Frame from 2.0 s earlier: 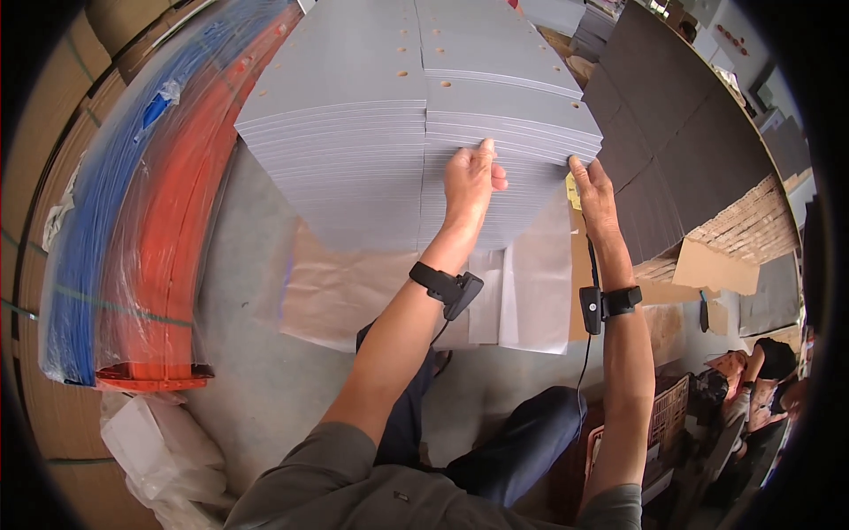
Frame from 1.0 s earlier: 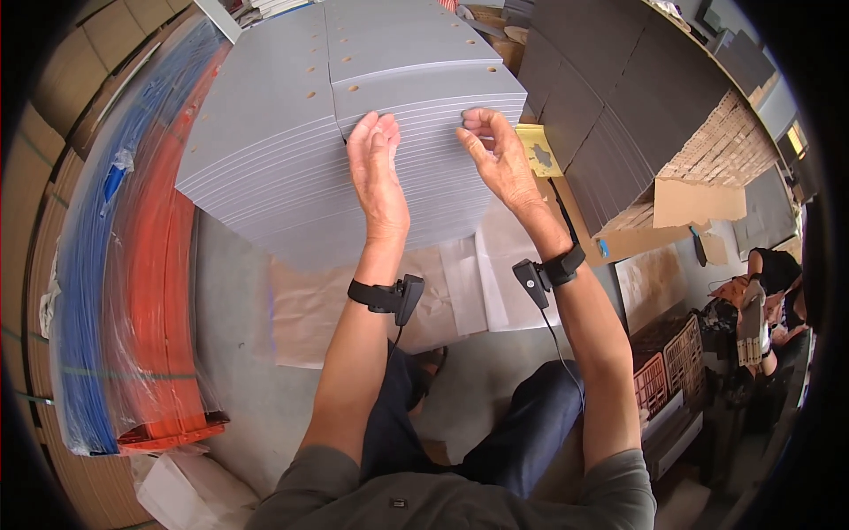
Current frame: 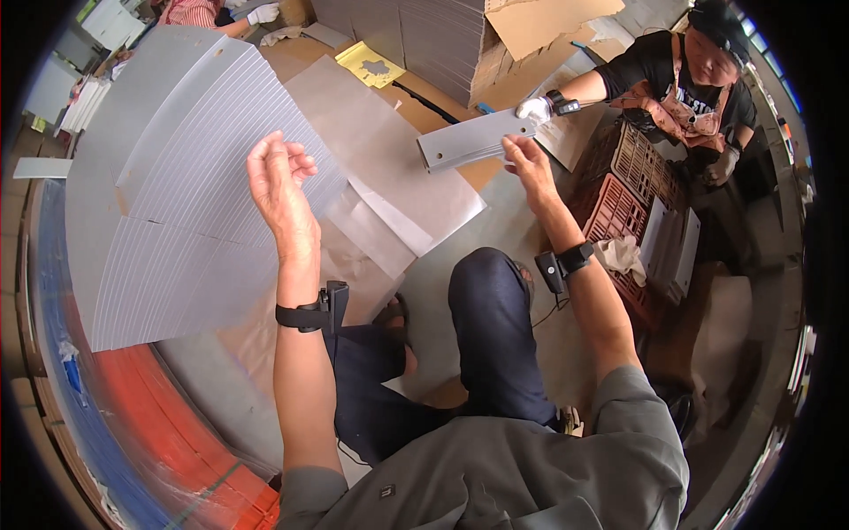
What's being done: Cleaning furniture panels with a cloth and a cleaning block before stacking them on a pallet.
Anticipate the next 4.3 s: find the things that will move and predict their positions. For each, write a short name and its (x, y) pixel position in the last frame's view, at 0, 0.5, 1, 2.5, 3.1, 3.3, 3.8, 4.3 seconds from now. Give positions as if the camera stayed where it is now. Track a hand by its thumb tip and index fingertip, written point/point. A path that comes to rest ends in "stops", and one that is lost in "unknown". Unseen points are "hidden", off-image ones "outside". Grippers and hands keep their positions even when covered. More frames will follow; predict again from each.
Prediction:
bundle of narrow grey panels: (475, 140) (467, 145) (466, 156) (421, 215) (385, 248) stops
single grey panel with two holes: hidden hidden hidden hidden (451, 168) (414, 150) (228, 165) (177, 119)
left hand: (273, 147)/(279, 137) (372, 146)/(373, 141) (403, 172)/(405, 186) (410, 246)/(369, 231) (448, 208)/(420, 191) (438, 177)/(427, 165) (294, 156)/(289, 139) (282, 162)/(262, 145)
right hand: (500, 145)/(500, 147) (512, 133)/(503, 142) (517, 143)/(505, 150) (451, 197)/(457, 187) (483, 118)/(474, 108) (450, 89)/(443, 58) (365, 184)/(331, 105) (306, 64)/(247, 33)

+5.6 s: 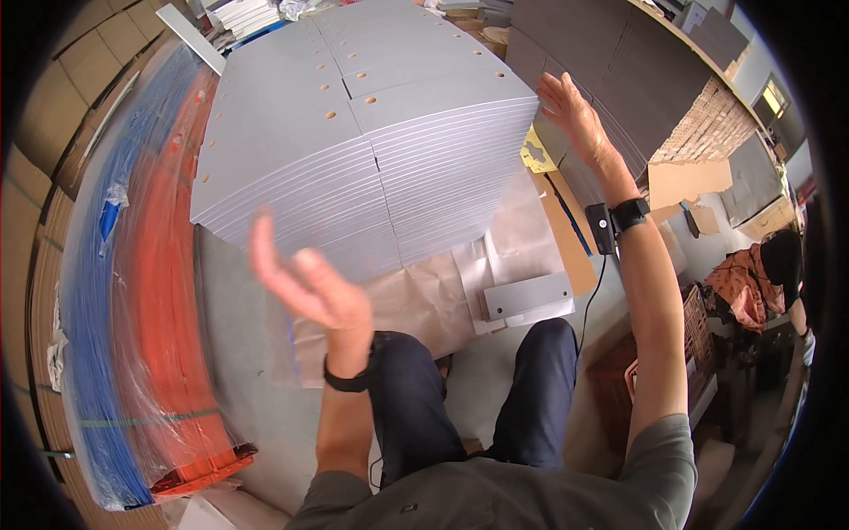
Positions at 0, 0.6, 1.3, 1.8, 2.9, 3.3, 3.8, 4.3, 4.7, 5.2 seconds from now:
bundle of narrow grey panels: (528, 295) (528, 295) (528, 295) (528, 295) (527, 297) (533, 302) (549, 304) (552, 268) (542, 267) (539, 266)
left hand: (311, 241)/(276, 212) (183, 211)/(184, 195) (213, 246)/(201, 230) (399, 382)/(385, 359) (460, 294)/(451, 292) (463, 297)/(453, 296) (480, 302)/(466, 297) (483, 298)/(464, 260) (475, 303)/(454, 262) (474, 305)/(454, 264)
right hand: (565, 82)/(547, 78) (549, 85)/(521, 84) (569, 125)/(561, 114) (615, 291)/(611, 284) (530, 277)/(537, 286) (536, 280)/(541, 291) (556, 304)/(548, 307) (549, 301)/(557, 268) (533, 303)/(549, 263) (544, 285)/(549, 265)

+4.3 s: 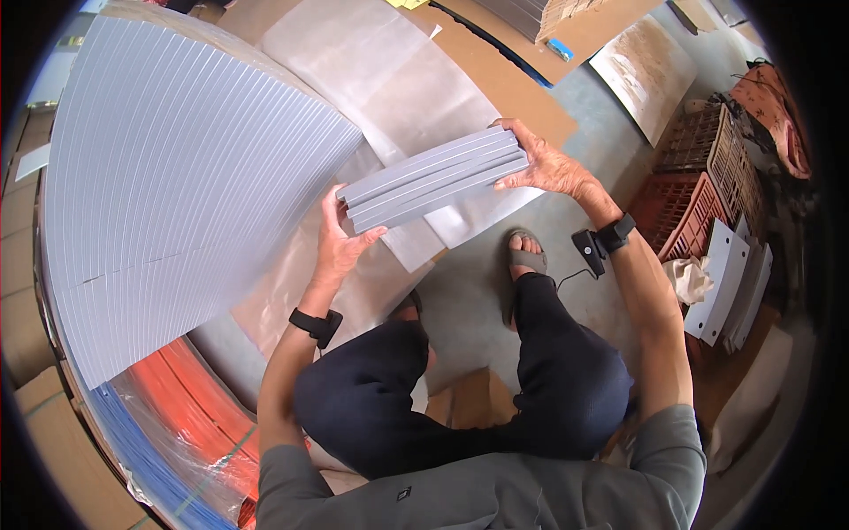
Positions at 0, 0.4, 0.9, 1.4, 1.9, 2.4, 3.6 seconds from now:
right hand: (497, 189)/(494, 130) (481, 192)/(483, 122) (482, 163)/(488, 124) (498, 142)/(485, 129) (507, 144)/(487, 128) (501, 144)/(488, 132) (499, 144)/(488, 134)

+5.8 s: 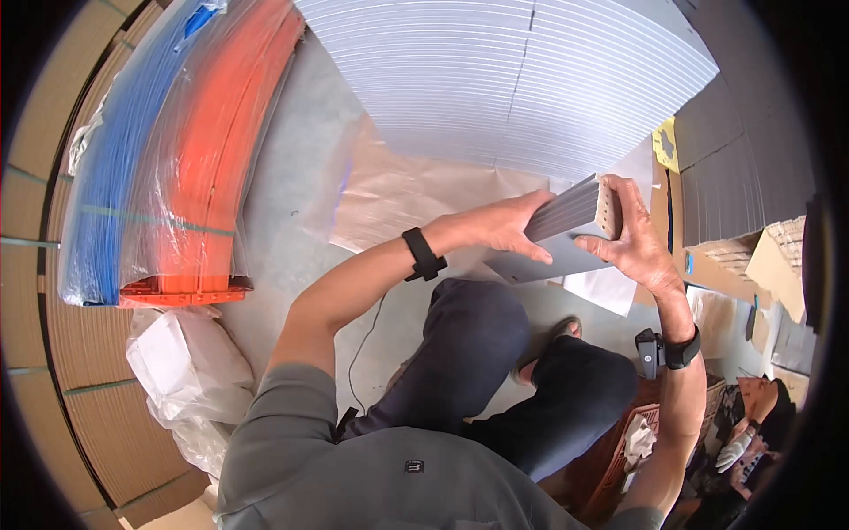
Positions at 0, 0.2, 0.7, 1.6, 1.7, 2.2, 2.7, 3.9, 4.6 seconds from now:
bundle of narrow grey panels: (562, 233) (549, 230) (434, 190) (433, 170) (432, 169) (439, 169) (441, 167) (437, 169) (435, 169)
left hand: (548, 265)/(554, 205) (532, 267)/(528, 218) (421, 187)/(432, 191) (407, 164)/(414, 171) (406, 163)/(414, 170) (404, 161)/(413, 172) (392, 169)/(393, 192) (356, 152)/(349, 160) (352, 151)/(348, 160)
right hand: (577, 235)/(605, 175) (556, 229)/(571, 174) (567, 349)/(569, 294) (528, 211)/(525, 202) (512, 204)/(507, 200) (471, 193)/(469, 192) (470, 181)/(466, 188) (471, 199)/(482, 202) (477, 202)/(482, 193)

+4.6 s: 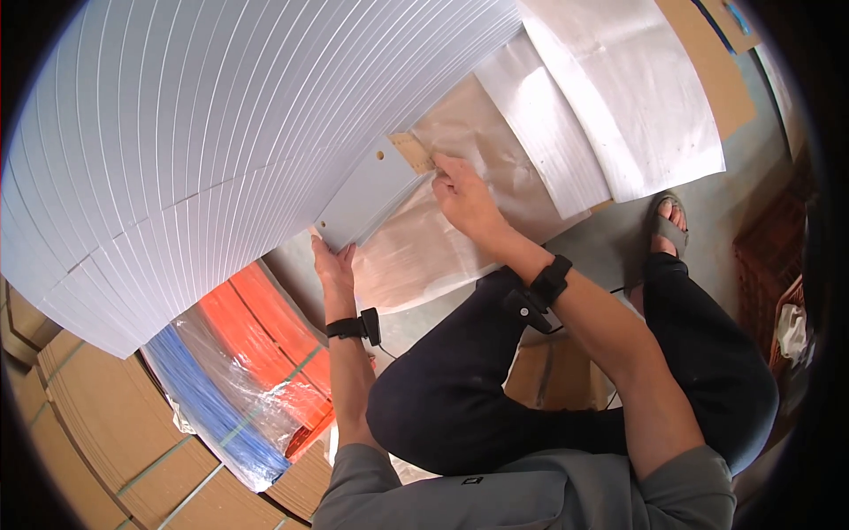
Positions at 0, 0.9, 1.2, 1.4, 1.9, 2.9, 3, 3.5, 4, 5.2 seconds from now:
left hand: (312, 236)/(324, 232) (314, 234)/(323, 233) (316, 236)/(327, 234) (317, 243)/(329, 237) (365, 251)/(371, 244) (309, 233)/(324, 224) (309, 234)/(324, 222) (310, 235)/(327, 222) (310, 272)/(320, 262) (302, 256)/(310, 243)
right hand: (439, 181)/(439, 157) (448, 184)/(441, 158) (443, 189)/(432, 155) (446, 185)/(438, 158) (446, 197)/(438, 188) (403, 179)/(424, 144) (400, 181)/(423, 146) (396, 183)/(420, 147) (432, 201)/(437, 185) (424, 173)/(430, 148)

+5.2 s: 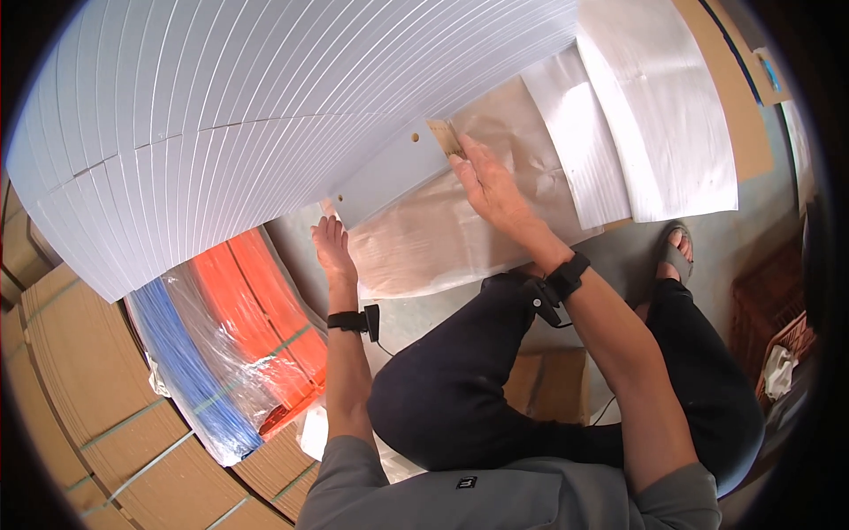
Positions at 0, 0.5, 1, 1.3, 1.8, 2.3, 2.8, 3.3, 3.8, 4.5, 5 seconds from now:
bundle of narrow grey panels: (393, 171) (391, 172) (391, 172) (389, 172) (391, 171) (395, 172) (403, 167) (404, 168) (406, 168) (412, 159) (419, 155)
right hand: (457, 164)/(464, 141) (439, 170)/(456, 140) (437, 171)/(459, 140) (441, 168)/(460, 139) (438, 170)/(458, 138) (462, 156)/(471, 137) (468, 177)/(471, 182) (470, 169)/(465, 170) (476, 162)/(468, 161) (501, 141)/(503, 145) (488, 104)/(488, 138)

